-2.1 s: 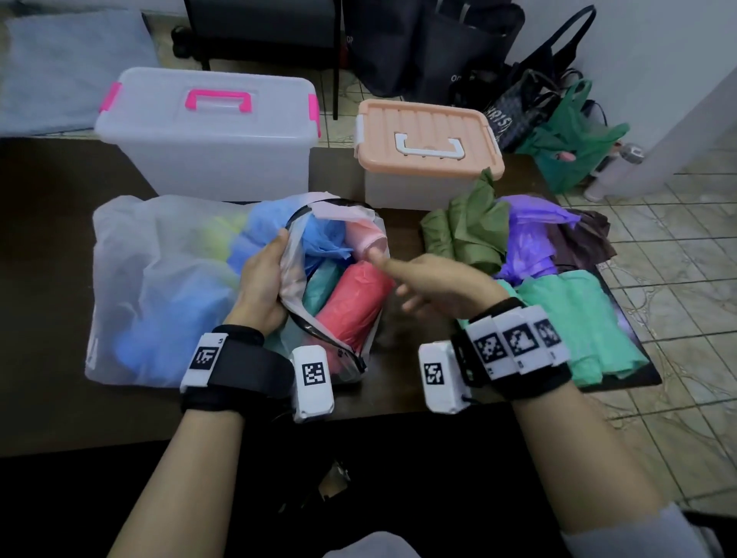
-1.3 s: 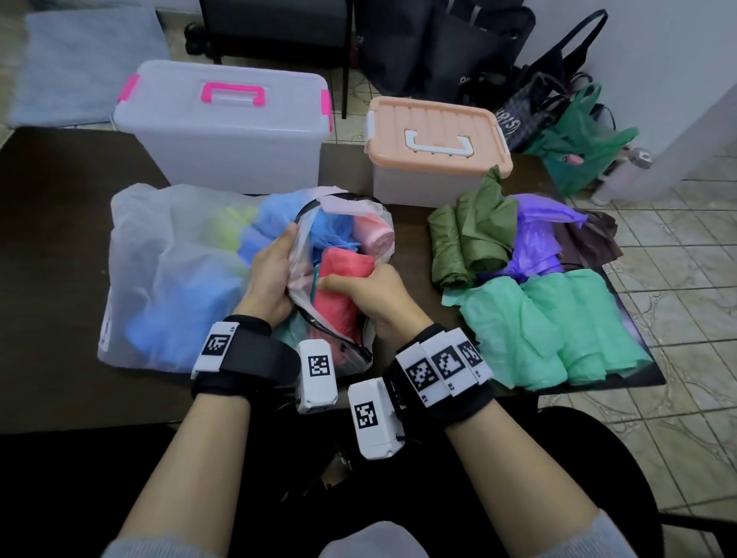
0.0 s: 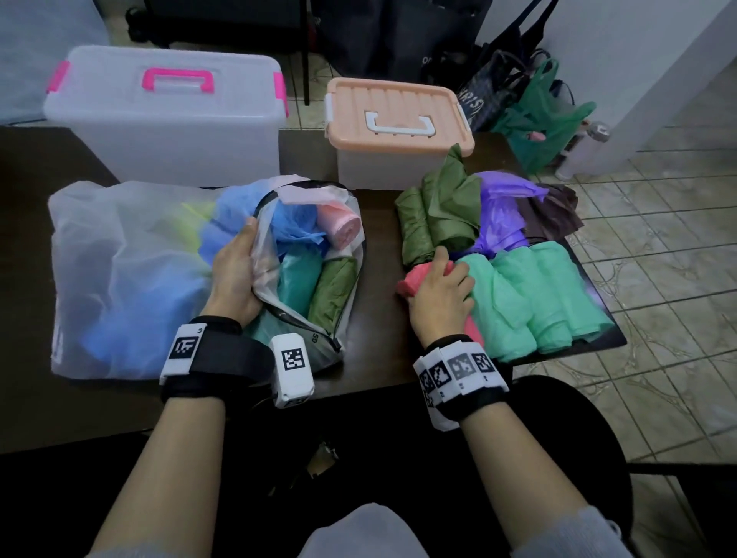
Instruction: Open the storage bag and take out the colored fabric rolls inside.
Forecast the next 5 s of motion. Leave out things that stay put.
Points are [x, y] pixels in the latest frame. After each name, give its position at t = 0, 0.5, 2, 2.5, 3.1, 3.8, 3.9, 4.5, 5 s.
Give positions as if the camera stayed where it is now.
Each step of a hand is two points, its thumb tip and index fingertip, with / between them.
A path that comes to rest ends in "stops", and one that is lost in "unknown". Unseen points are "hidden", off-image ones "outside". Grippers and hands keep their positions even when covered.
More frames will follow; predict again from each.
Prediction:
translucent storage bag: [201, 278] [201, 277] [199, 277] [199, 277] [201, 280] [190, 275] stops
coral red fabric roll: [432, 299] [441, 317] [429, 307] stops
pale pink fabric roll: [336, 221] [336, 221] [336, 209] [337, 200] [514, 170] [487, 204] [480, 215] stops
light blue fabric roll: [267, 221] [267, 221] [267, 221] [267, 221] [267, 221] [267, 221] [267, 221] [268, 214] [296, 239]
left hand: [257, 216]/[278, 220] [257, 218]/[274, 226] [257, 217]/[277, 225] [259, 216]/[283, 221] [258, 216]/[282, 221] [236, 203]/[251, 215] [236, 204]/[251, 217] [234, 212]/[252, 216] [232, 214]/[248, 219]
right hand: [418, 287]/[439, 259] [382, 304]/[417, 265] [325, 242]/[344, 232] [340, 229]/[343, 177] [497, 178]/[526, 142] [480, 179]/[521, 175] [450, 154]/[490, 138] [260, 214]/[288, 200] [278, 242]/[305, 235]

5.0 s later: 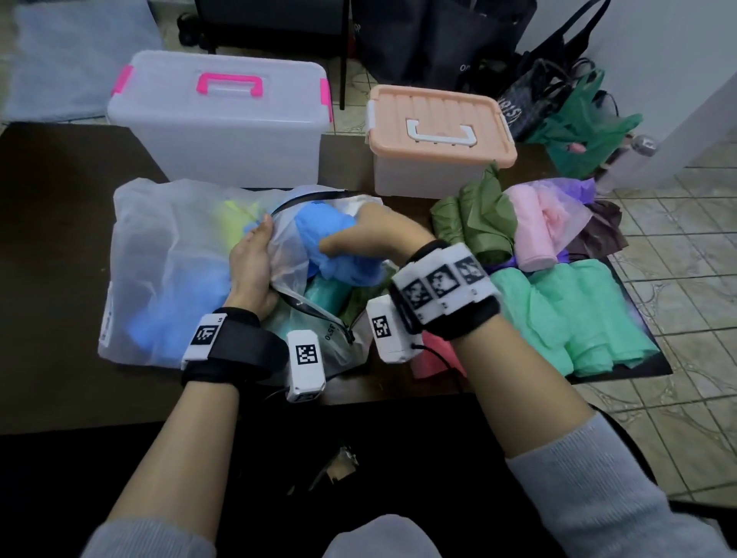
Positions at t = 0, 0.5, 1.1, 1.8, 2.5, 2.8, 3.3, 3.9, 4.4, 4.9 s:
light blue fabric roll: [336, 244] [538, 254] [495, 299] [500, 304] stops
olive green fabric roll: [355, 303] [355, 303] [355, 303] [355, 303] [370, 302] [368, 295] [514, 217] [542, 298] [537, 301] [548, 301]
left hand: [273, 215]/[288, 221] [275, 218]/[287, 224] [275, 219]/[285, 225] [275, 220]/[287, 228] [288, 221]/[291, 240] [285, 226]/[287, 247] [287, 226]/[296, 241] [284, 226]/[293, 240] [283, 225]/[295, 239] [281, 226]/[286, 246]
right hand: [318, 246]/[343, 240] [516, 265]/[549, 229] [476, 295]/[521, 248] [412, 254]/[421, 228] [361, 274]/[385, 279] [354, 284]/[366, 283] [530, 176]/[534, 172] [518, 267]/[541, 254] [514, 244]/[546, 235] [367, 210]/[366, 230]

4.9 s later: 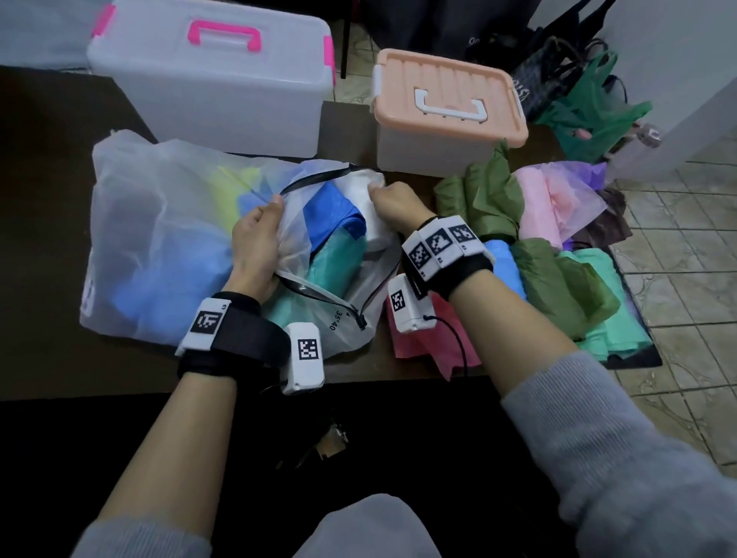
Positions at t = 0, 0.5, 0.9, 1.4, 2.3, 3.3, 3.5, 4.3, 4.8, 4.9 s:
white fabric roll: [366, 201] [352, 181] [358, 182] [405, 187] [597, 287] stops
teal fabric roll: [330, 270] [330, 270] [330, 270] [330, 270] [330, 270] [330, 270] [331, 271] [357, 232] [558, 158] [548, 176]
left hand: [279, 195]/[283, 217] [278, 196]/[288, 214] [279, 194]/[292, 210] [276, 193]/[287, 208] [274, 193]/[290, 206] [275, 196]/[275, 221] [275, 196]/[277, 221] [264, 190]/[281, 200] stops
right hand: [370, 184]/[368, 206] [338, 184]/[372, 179] [343, 185]/[365, 187] [400, 169]/[401, 181] [587, 265]/[592, 284] [369, 244]/[363, 247] [323, 275]/[335, 269] [344, 218]/[360, 212] [537, 129]/[565, 135] [523, 160]/[559, 155]

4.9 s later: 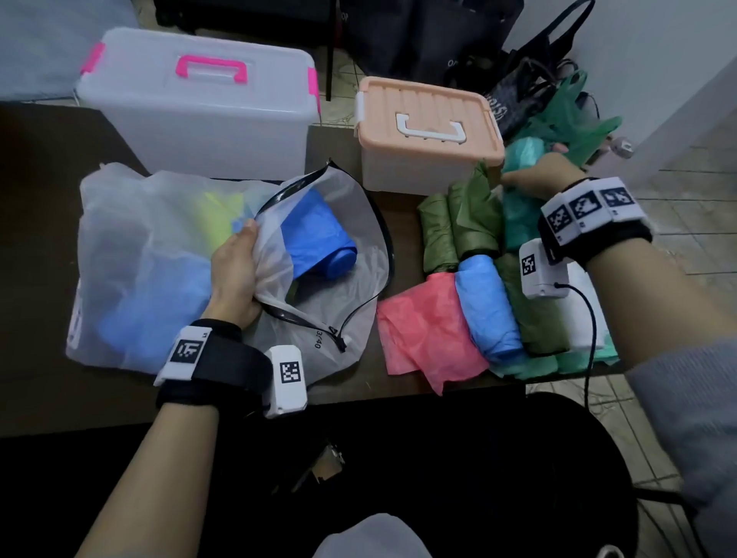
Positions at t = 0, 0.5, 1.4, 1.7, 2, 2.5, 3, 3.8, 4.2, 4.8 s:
translucent storage bag: [211, 270] [211, 271] [228, 266] [232, 270] [234, 270] [231, 272] [232, 268] [227, 270] [225, 268] [218, 273]
teal fabric roll: [523, 193] [506, 202] [500, 201] stops
dark blue fabric roll: [316, 236] [316, 236] [316, 236] [300, 238] [299, 240] [358, 201] [417, 192] [380, 228] [384, 235] [384, 235]
left hand: [252, 218]/[271, 224] [252, 217]/[272, 223] [220, 198]/[231, 215] [222, 208]/[231, 226] [222, 212]/[233, 230] [223, 208]/[232, 229] [220, 212]/[232, 232] [217, 215]/[231, 233] [218, 211]/[228, 232] [154, 202]/[167, 213]
right hand: [499, 178]/[533, 172] [478, 173]/[510, 186] [426, 124]/[423, 131] [293, 206]/[313, 226] [278, 232]/[318, 230] [363, 177]/[344, 186] [419, 189]/[453, 139] [377, 212]/[383, 179] [382, 184]/[383, 171] [304, 247]/[299, 252]

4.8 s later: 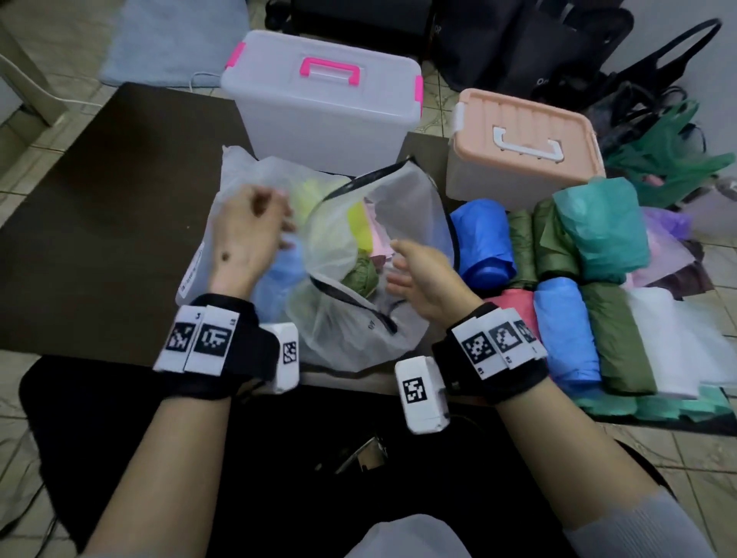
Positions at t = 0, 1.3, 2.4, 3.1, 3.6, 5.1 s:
translucent storage bag: [313, 255] [397, 193] [308, 218] [260, 199] [261, 228] [308, 236]
yellow-green fabric roll: [336, 215] [336, 215] [336, 215] [336, 215] [353, 206] [566, 212]
light blue fabric roll: [274, 276] [411, 228] [351, 265] stops
left hand: [275, 184]/[282, 195] [388, 30]/[403, 54] [213, 98]/[127, 59] [286, 193]/[295, 200] [275, 192]/[274, 211] [310, 212]/[300, 234]
right hand: [391, 243]/[384, 248] [473, 249]/[490, 224] [471, 249]/[488, 223] [447, 205]/[447, 198] [364, 205]/[368, 209] [534, 230]/[540, 229]

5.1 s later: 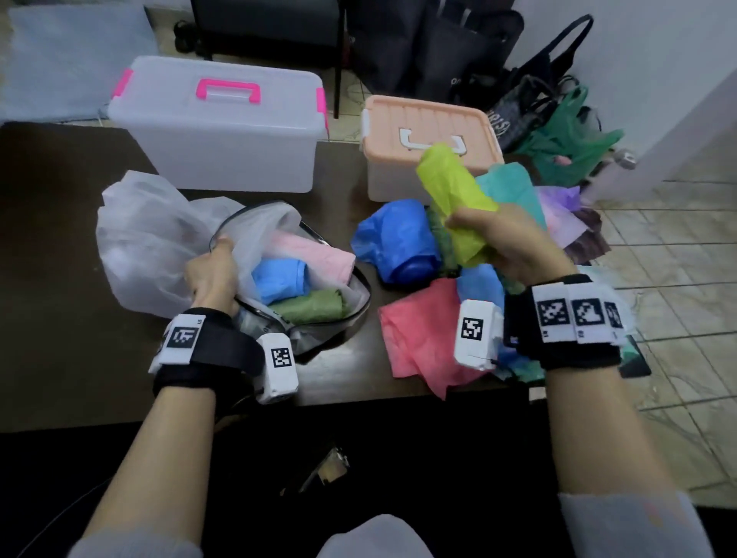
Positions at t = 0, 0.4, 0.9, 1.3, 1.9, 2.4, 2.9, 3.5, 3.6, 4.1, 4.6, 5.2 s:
yellow-green fabric roll: [456, 201] [629, 229] [567, 274] [562, 281] stops
pale pink fabric roll: [313, 257] [313, 257] [313, 257] [313, 257] [313, 257] [301, 248] [313, 250] [435, 196] [435, 205] [430, 205] [432, 225] [432, 225]
olive green fabric roll: [309, 307] [309, 307] [309, 307] [309, 307] [309, 307] [309, 307] [309, 307] [309, 307] [309, 307] [309, 307] [309, 307] [293, 317]
left hand: [226, 233]/[222, 257] [227, 233]/[219, 256] [227, 234]/[220, 254] [227, 233]/[221, 253] [226, 235]/[231, 250] [221, 236]/[234, 254] [219, 235]/[228, 250] [220, 235]/[231, 253] [221, 236]/[232, 254] [220, 236]/[231, 254] [219, 235]/[229, 254] [222, 241]/[235, 244]
right hand: [439, 221]/[445, 219] [599, 234]/[629, 243] [548, 281]/[583, 285] [537, 266]/[600, 240] [453, 214]/[455, 205] [306, 252]/[307, 239] [307, 257]/[326, 267] [432, 186]/[457, 188] [437, 200]/[466, 188] [414, 202]/[422, 177] [346, 224]/[336, 216] [281, 336]/[289, 292]

